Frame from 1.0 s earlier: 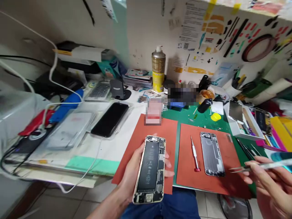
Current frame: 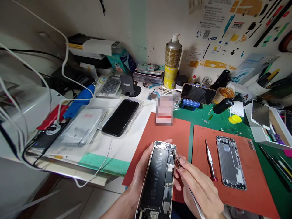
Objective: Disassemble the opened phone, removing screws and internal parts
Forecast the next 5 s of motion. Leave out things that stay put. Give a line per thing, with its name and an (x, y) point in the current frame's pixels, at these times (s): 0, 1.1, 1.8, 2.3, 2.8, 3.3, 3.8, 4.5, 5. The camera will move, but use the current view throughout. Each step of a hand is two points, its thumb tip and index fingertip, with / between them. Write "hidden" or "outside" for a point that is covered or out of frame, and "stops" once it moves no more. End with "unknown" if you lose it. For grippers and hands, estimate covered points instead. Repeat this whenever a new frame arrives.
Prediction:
opened phone with exposed battery: (157, 181) (158, 180) (157, 180) (160, 177) (163, 177) (163, 179) (163, 179) (171, 166) (171, 165)
metal tweezers: (189, 187) (196, 166) (185, 132) (256, 206) (287, 179) (266, 170) (264, 168) (277, 184) hidden
silver screwdriver with red cap: (210, 160) (210, 160) (210, 160) (210, 160) (210, 160) (210, 160) (210, 160) (210, 156) (229, 154)
left hand: (156, 147)/(168, 140) (159, 143)/(177, 148) (156, 145)/(177, 151) (158, 144)/(167, 139) (158, 146)/(168, 138) (160, 147)/(170, 139) (160, 148)/(173, 141) (173, 143)/(170, 138) (172, 146)/(170, 141)
right hand: (189, 186)/(181, 172) (194, 165)/(186, 154) (190, 142)/(180, 136) (231, 176)/(224, 168) (287, 192)/(275, 180) (268, 180)/(271, 175) (269, 180)/(270, 175) (215, 170)/(214, 170) (229, 158)/(232, 162)

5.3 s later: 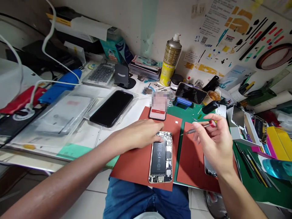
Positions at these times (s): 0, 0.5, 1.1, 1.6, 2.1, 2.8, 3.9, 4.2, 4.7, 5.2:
silver screwdriver with red cap: (201, 128) (185, 131) (184, 131) (179, 132) (181, 130) (181, 131) (186, 129) (189, 127) (196, 122) (196, 122)
left hand: (162, 140)/(158, 137) (163, 144)/(161, 135) (164, 144)/(161, 135) (163, 144)/(158, 135) (162, 144)/(159, 135) (163, 144)/(159, 135) (163, 144)/(159, 134) (164, 136)/(162, 134) (166, 129)/(168, 131) (173, 130)/(177, 127)
right hand: (196, 124)/(203, 121) (183, 130)/(186, 124) (181, 131)/(184, 125) (176, 134)/(176, 131) (178, 133)/(179, 129) (180, 134)/(179, 128) (183, 131)/(189, 123) (185, 127)/(192, 122) (192, 121)/(198, 117) (190, 122)/(194, 117)

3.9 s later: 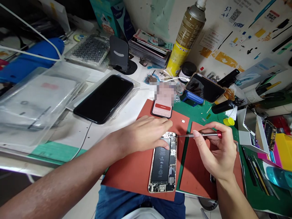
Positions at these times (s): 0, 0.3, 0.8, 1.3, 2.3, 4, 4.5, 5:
opened phone with exposed battery: (163, 162) (163, 162) (164, 161) (165, 162) (165, 162) (165, 162) (165, 162) (169, 161)
silver screwdriver with red cap: (201, 134) (202, 132) (209, 126) (208, 125) (212, 124) (238, 166) (238, 176) (238, 176)
left hand: (167, 146)/(163, 134) (170, 137)/(166, 134) (174, 130)/(174, 131) (180, 131)/(183, 127) (178, 131)/(186, 125) (170, 132)/(168, 133) unknown
right hand: (194, 135)/(204, 127) (197, 130)/(207, 125) (206, 124)/(215, 120) (204, 124)/(210, 119) (210, 122)/(218, 118) (245, 176)/(238, 173) (203, 187)/(189, 169) (188, 184)/(181, 168)

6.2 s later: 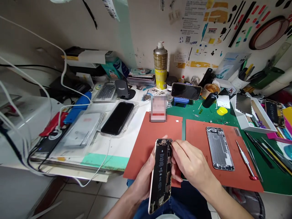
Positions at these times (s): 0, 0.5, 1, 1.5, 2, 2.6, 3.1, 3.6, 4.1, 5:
opened phone with exposed battery: hidden (164, 175) (166, 175) (164, 174) (161, 171) (161, 171) (161, 171) (160, 171) (162, 171) (158, 170)
right hand: (178, 152)/(171, 147) (177, 150)/(171, 143) (178, 149)/(171, 144) (178, 151)/(170, 142) (179, 143)/(171, 140) (178, 145)/(169, 141) (178, 140)/(173, 143) (177, 144)/(172, 142) (176, 143)/(172, 143) (184, 134)/(186, 130)

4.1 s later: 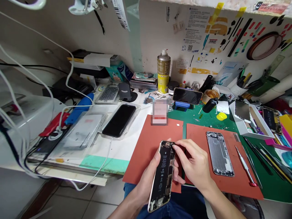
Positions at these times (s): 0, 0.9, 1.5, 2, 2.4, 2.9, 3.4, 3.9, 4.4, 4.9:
opened phone with exposed battery: (162, 175) (159, 174) (160, 169) (161, 168) (163, 165) stops
small dark phone component: hidden (186, 137) hidden hidden hidden hidden hidden hidden (184, 120) (184, 120)
left hand: (159, 151)/(176, 149) (155, 148)/(176, 161) (152, 147)/(176, 153) (154, 147)/(174, 150) (155, 146)/(172, 146) (155, 146)/(173, 148) stops
right hand: (178, 147)/(174, 147) (186, 138)/(187, 135) (182, 120)/(183, 120) (193, 129)/(194, 136) (192, 139)/(189, 142) (185, 116)/(177, 118) (186, 115)/(182, 119) (190, 116)/(184, 118) (192, 118)/(190, 121) (174, 179)/(167, 180)

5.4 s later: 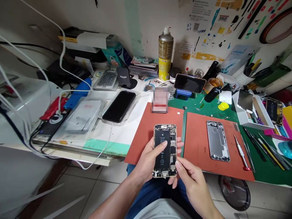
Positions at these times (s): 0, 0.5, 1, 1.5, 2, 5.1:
opened phone with exposed battery: (165, 150) (165, 148) (165, 145) (165, 148) (166, 149) (172, 147)
silver screwdriver with red cap: (241, 152) (241, 152) (241, 152) (241, 152) (241, 152) (220, 153)
left hand: (168, 141)/(171, 134) (167, 138)/(170, 132) (170, 145)/(171, 134) (170, 148)/(173, 137) (172, 147)/(173, 138) (164, 167)/(174, 146)
right hand: (176, 162)/(166, 159) (177, 161)/(166, 156) (177, 159)/(169, 154) (173, 164)/(167, 158) (174, 164)/(167, 159) (207, 156)/(228, 151)

